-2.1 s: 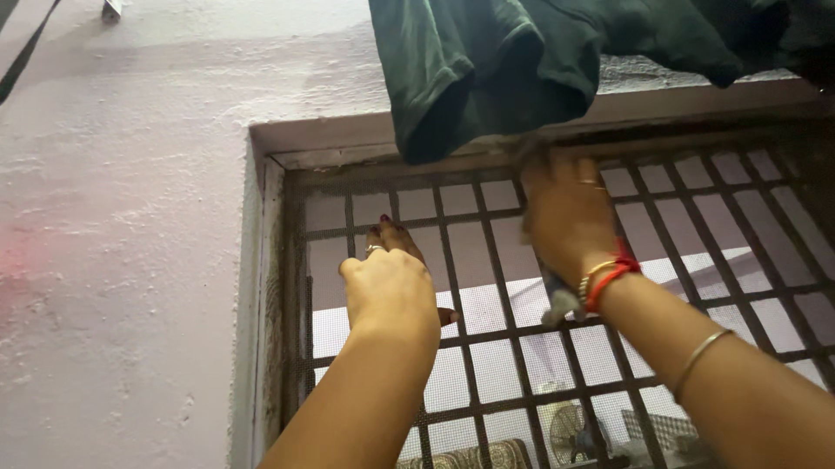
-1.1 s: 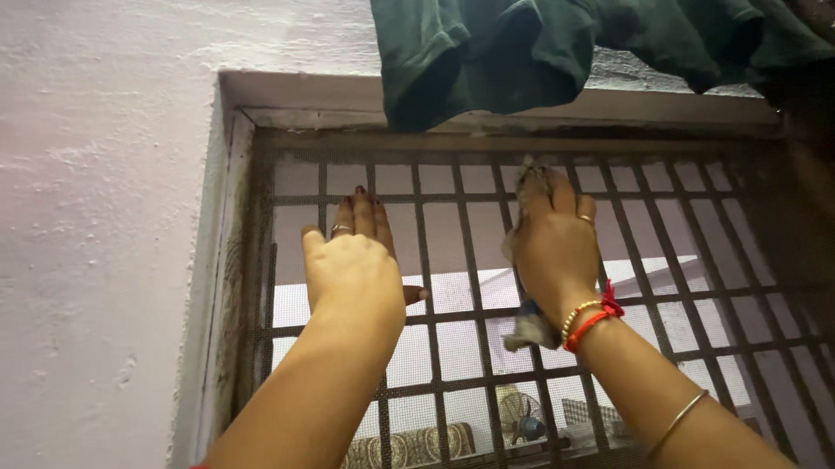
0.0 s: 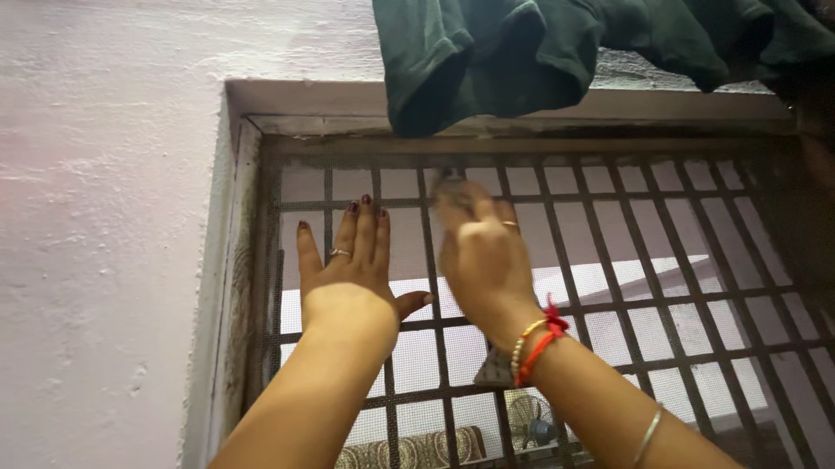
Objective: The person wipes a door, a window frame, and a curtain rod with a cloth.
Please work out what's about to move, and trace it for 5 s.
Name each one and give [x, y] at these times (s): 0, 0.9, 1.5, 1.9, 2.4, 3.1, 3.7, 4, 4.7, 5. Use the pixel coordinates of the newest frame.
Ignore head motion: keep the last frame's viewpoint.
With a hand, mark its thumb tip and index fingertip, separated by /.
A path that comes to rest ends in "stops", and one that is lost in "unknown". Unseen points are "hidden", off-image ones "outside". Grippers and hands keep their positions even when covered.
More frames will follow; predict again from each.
grey and blue checked cloth: [496, 358] [542, 341] [590, 322] [601, 288] [554, 290] [550, 296] [585, 286] [617, 285] [635, 282] [669, 267]
left hand: [430, 292]/[385, 209] [428, 291]/[384, 207] [504, 284]/[442, 176] [519, 281]/[452, 172] [518, 280]/[448, 172] [522, 279]/[456, 167] [522, 276]/[454, 175] stops
right hand: [443, 228]/[447, 215] [466, 208]/[471, 189] [539, 219]/[529, 165] [538, 170]/[528, 136] [488, 157]/[479, 152] [486, 158]/[481, 151] [552, 150]/[550, 148] [571, 150]/[565, 149] [583, 147]/[576, 149] [638, 142]/[630, 146]

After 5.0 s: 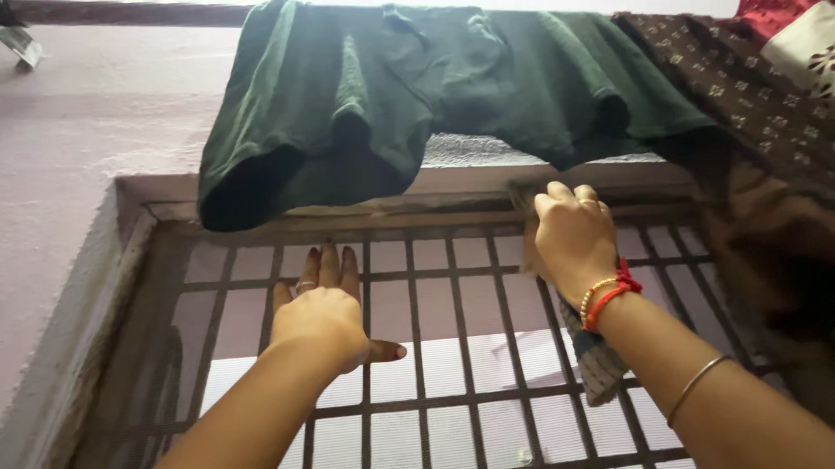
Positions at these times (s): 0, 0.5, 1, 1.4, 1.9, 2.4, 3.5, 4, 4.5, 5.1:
grey and blue checked cloth: [587, 347] [636, 366] [779, 367] outside hidden hidden hidden hidden hidden hidden
brown patterned garment: [754, 150] [754, 150] [754, 150] [762, 184] outside hidden hidden hidden hidden hidden
left hand: [402, 361]/[345, 252] [534, 370]/[495, 252] [529, 372]/[492, 257] [618, 391]/[604, 286] outside unknown
right hand: [543, 214]/[540, 217] [555, 246]/[558, 232] [714, 203]/[736, 168] [824, 283]/outside unknown

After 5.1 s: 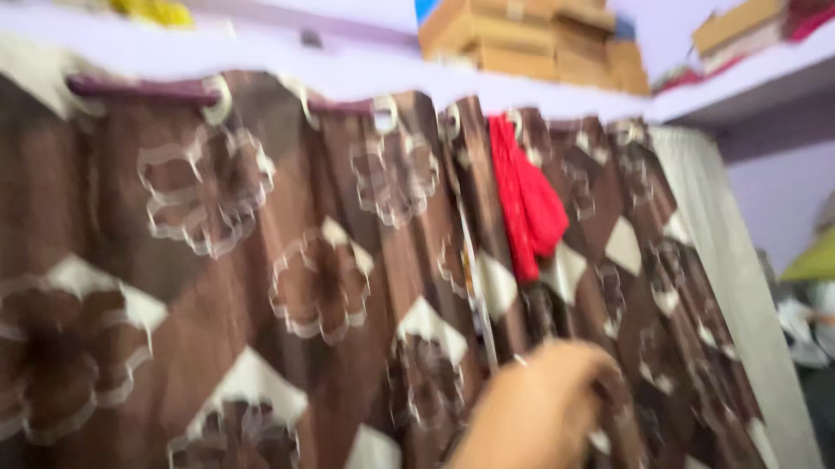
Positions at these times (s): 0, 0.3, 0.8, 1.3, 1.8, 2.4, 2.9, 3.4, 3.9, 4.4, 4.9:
grey and blue checked cloth: [574, 389] [526, 293] [466, 173] [404, 148] [428, 159] [424, 162] [168, 186] hidden hidden hidden hidden
brown patterned garment: [607, 397] [496, 260] [426, 32] [353, 85] [374, 93] [366, 101] hidden hidden hidden hidden hidden
left hand: [580, 400]/[599, 372] [550, 319]/[565, 304] [366, 220]/[377, 198] [365, 207]/[365, 192] [356, 81]/[336, 79] [352, 62]/[320, 66] outside unknown
right hand: [496, 438]/[499, 357] [459, 271]/[471, 231] [406, 66]/[398, 37] [366, 76]/[367, 72] [375, 75]/[380, 70] [370, 46]/[384, 41] outside unknown

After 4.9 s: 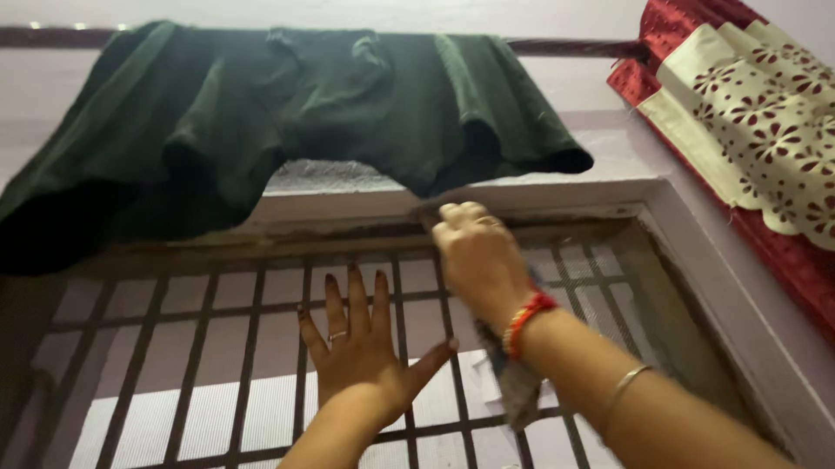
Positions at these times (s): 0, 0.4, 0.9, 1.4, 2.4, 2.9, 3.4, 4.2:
grey and blue checked cloth: [502, 358] [561, 365] [610, 347] [625, 304] [712, 389] [702, 366] [753, 454] [753, 448]
left hand: [452, 353]/[378, 278] [441, 337]/[375, 273] [438, 340]/[378, 278] [474, 336]/[420, 281] [511, 375]/[461, 321] stops
right hand: [456, 239]/[447, 232] [518, 230]/[517, 212] [578, 236]/[574, 214] [533, 244]/[522, 223] [654, 261]/[654, 247] [642, 239]/[640, 226] [677, 286]/[675, 283] [680, 282]/[675, 279]

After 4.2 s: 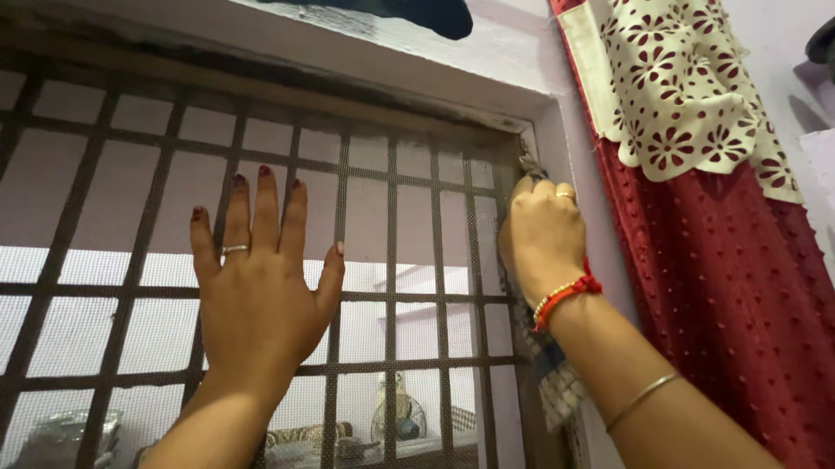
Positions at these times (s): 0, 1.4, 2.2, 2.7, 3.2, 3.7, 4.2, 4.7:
grey and blue checked cloth: [541, 349] outside outside outside outside outside outside [574, 468]
left hand: [332, 252]/[295, 187] [409, 393]/[377, 317] [427, 459]/[396, 372] outside/[425, 462] outside stops
right hand: [534, 203]/[531, 201] [547, 330]/[545, 293] [563, 398]/[553, 352] outside outside outside outside outside

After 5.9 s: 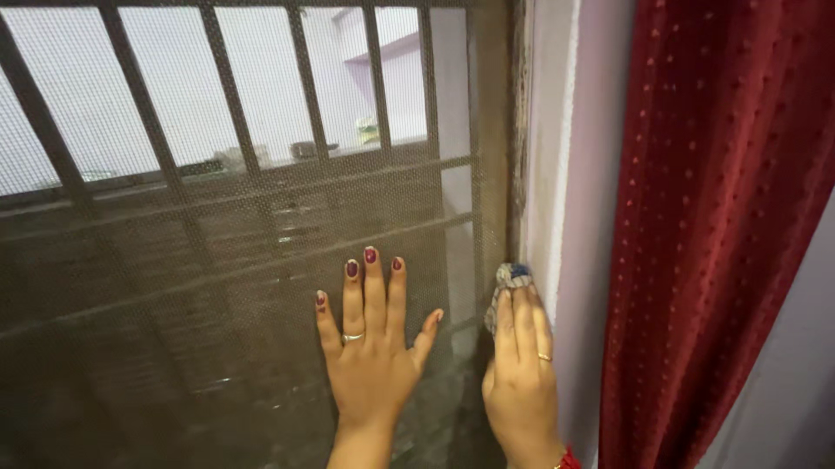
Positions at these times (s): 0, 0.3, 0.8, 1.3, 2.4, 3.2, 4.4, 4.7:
grey and blue checked cloth: [509, 284] [509, 322] [508, 307] [510, 373] [506, 361] [508, 399] outside outside
left hand: [435, 311]/[394, 259] [436, 327]/[403, 279] [436, 327]/[405, 281] [436, 329]/[407, 284] [437, 360]/[427, 317] [459, 403]/[440, 352] outside/[452, 402] outside/[453, 401]
right hand: [507, 342]/[506, 291] [508, 375]/[511, 321] [507, 368]/[509, 316] [512, 418]/[512, 372] [495, 408]/[505, 367] [507, 456]/[506, 408] outside outside

